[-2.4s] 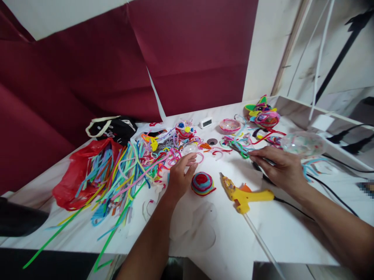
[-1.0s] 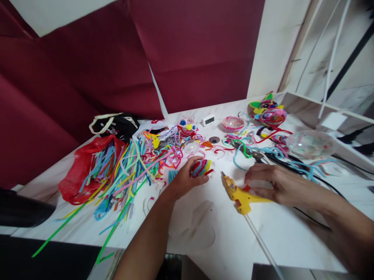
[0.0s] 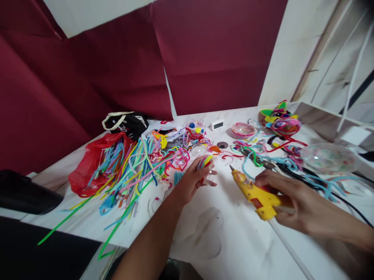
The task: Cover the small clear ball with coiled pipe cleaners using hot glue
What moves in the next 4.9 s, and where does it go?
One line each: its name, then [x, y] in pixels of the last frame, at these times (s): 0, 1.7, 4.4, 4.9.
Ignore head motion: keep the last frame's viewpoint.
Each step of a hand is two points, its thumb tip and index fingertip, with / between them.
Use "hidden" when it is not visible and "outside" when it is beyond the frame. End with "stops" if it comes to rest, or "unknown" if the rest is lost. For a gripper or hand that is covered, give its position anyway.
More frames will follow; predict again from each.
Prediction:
small clear ball with coiled pipe cleaners: [205, 164] [215, 180] stops
yellow hot glue gun: [259, 198] [285, 212] hidden hidden
left hand: [211, 167]/[211, 159] [225, 204]/[223, 166] [225, 206]/[224, 170] [226, 209]/[225, 171]
right hand: [270, 209]/[258, 192] [295, 243]/[268, 212] unknown

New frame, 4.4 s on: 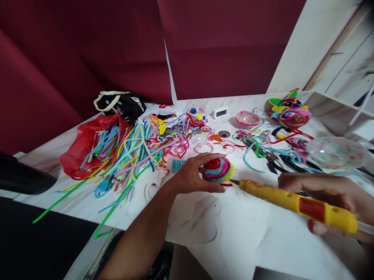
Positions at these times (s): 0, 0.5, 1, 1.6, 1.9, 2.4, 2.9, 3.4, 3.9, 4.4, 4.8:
small clear ball with coiled pipe cleaners: [218, 170] [220, 171] [219, 170] [209, 155] [209, 155] [215, 159] [216, 161] [217, 162] [216, 163] [218, 164] [224, 159]
yellow hot glue gun: hidden hidden [309, 221] [249, 188] [247, 194] [249, 199] stops
left hand: [226, 196]/[227, 158] [227, 199]/[228, 159] [225, 196]/[226, 158] [217, 170]/[213, 143] [219, 169]/[213, 143] [225, 175]/[218, 146] [226, 177]/[220, 146] [226, 178]/[221, 148] [225, 178]/[221, 149] [228, 180]/[222, 152] [228, 174]/[220, 147]

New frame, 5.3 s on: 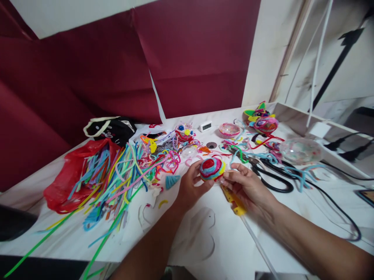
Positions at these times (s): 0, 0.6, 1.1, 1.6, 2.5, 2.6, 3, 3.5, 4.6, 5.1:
small clear ball with coiled pipe cleaners: [213, 169] [210, 173] [208, 175] [208, 174] [203, 171] [204, 171] [205, 173] stops
light blue pipe cleaner: [232, 159] [232, 159] [232, 159] [232, 159] [232, 159] [233, 165] [234, 159] [222, 158] [223, 158] [217, 161]
left hand: [214, 181]/[205, 163] [215, 182]/[205, 163] [212, 182]/[205, 163] [210, 182]/[207, 165] [204, 175]/[202, 163] [204, 175]/[203, 163] [206, 178]/[204, 164] [208, 181]/[204, 164] stops
right hand: [224, 173]/[233, 166] [219, 182]/[229, 173] [218, 182]/[225, 174] [216, 183]/[223, 176] [245, 168]/[241, 172] [245, 171]/[242, 175] [242, 168]/[241, 172] [234, 169]/[237, 166] [227, 175]/[230, 173] [227, 174]/[229, 173]

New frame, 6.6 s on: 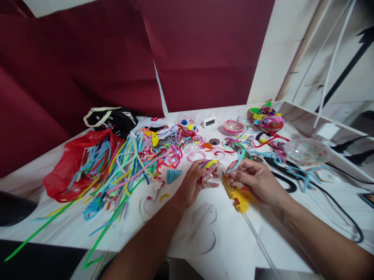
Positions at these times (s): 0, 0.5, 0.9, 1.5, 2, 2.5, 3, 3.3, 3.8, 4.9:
small clear ball with coiled pipe cleaners: [209, 170] [208, 169] [212, 177] [231, 202] [235, 209] [234, 211] [227, 193] [220, 178] [212, 174] [206, 167]
light blue pipe cleaner: [241, 156] [226, 158] [230, 163] [235, 171] [241, 172] [245, 174] [247, 174] [264, 166] [241, 166] hidden
left hand: [208, 169]/[210, 163] [204, 167]/[211, 161] [202, 173]/[222, 168] [224, 211]/[241, 193] [232, 222]/[248, 204] [229, 224]/[247, 205] [222, 206]/[235, 184] [220, 190]/[221, 168] [214, 182]/[214, 164] [208, 169]/[209, 159]
right hand: [229, 177]/[232, 172] [230, 172]/[229, 170] [226, 184]/[227, 185] [237, 159]/[233, 162] [243, 154]/[238, 160] [245, 152]/[240, 156] [265, 144]/[259, 144] [281, 143]/[280, 140] [243, 167]/[242, 166] [258, 202]/[240, 189]

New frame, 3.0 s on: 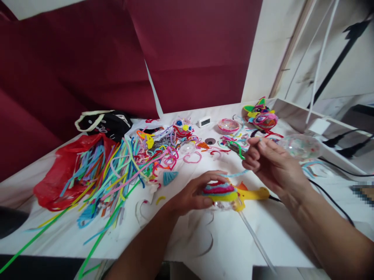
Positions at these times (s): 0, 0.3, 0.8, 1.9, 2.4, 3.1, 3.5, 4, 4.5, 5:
small clear ball with coiled pipe cleaners: [221, 194] [214, 179] [207, 174] [201, 168] stops
yellow hot glue gun: [240, 198] [240, 198] [240, 198] [236, 197] [237, 199] [248, 196] [248, 195] [249, 195] [246, 195] [248, 192]
light blue pipe cleaner: [241, 173] [257, 165] [235, 165] hidden hidden [229, 176] stops
left hand: [216, 208]/[229, 184] [214, 191]/[215, 169] [209, 183]/[209, 164] [202, 170]/[203, 160] [200, 172]/[200, 158] [202, 174]/[198, 156] [204, 176]/[200, 157] stops
right hand: [257, 143]/[251, 143] [272, 141]/[271, 139] [237, 167]/[235, 166] [254, 201]/[236, 188] [251, 200]/[234, 190] [245, 200]/[236, 188] [244, 197]/[239, 196] [244, 197]/[243, 199] [244, 199]/[239, 202] [246, 197]/[232, 195]

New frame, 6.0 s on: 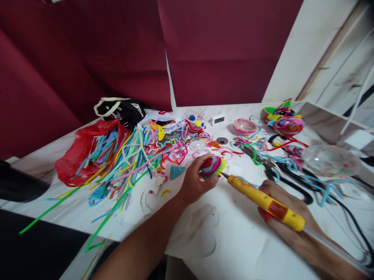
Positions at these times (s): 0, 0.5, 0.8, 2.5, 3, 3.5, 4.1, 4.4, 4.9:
small clear ball with coiled pipe cleaners: [213, 166] [212, 166] [212, 166] [213, 167] [213, 167] [205, 160] [210, 162] [212, 166] [214, 168]
yellow hot glue gun: [267, 203] [267, 203] [266, 206] hidden hidden [249, 192] [236, 211] stops
light blue pipe cleaner: [243, 180] [243, 180] [243, 180] hidden hidden hidden hidden [247, 176] [233, 175]
left hand: [217, 177]/[214, 156] [217, 176]/[214, 156] [217, 177]/[213, 156] [218, 177]/[215, 157] [218, 177]/[215, 157] [209, 166]/[205, 150] [214, 169]/[209, 153] [215, 172]/[212, 155] [217, 178]/[216, 159]

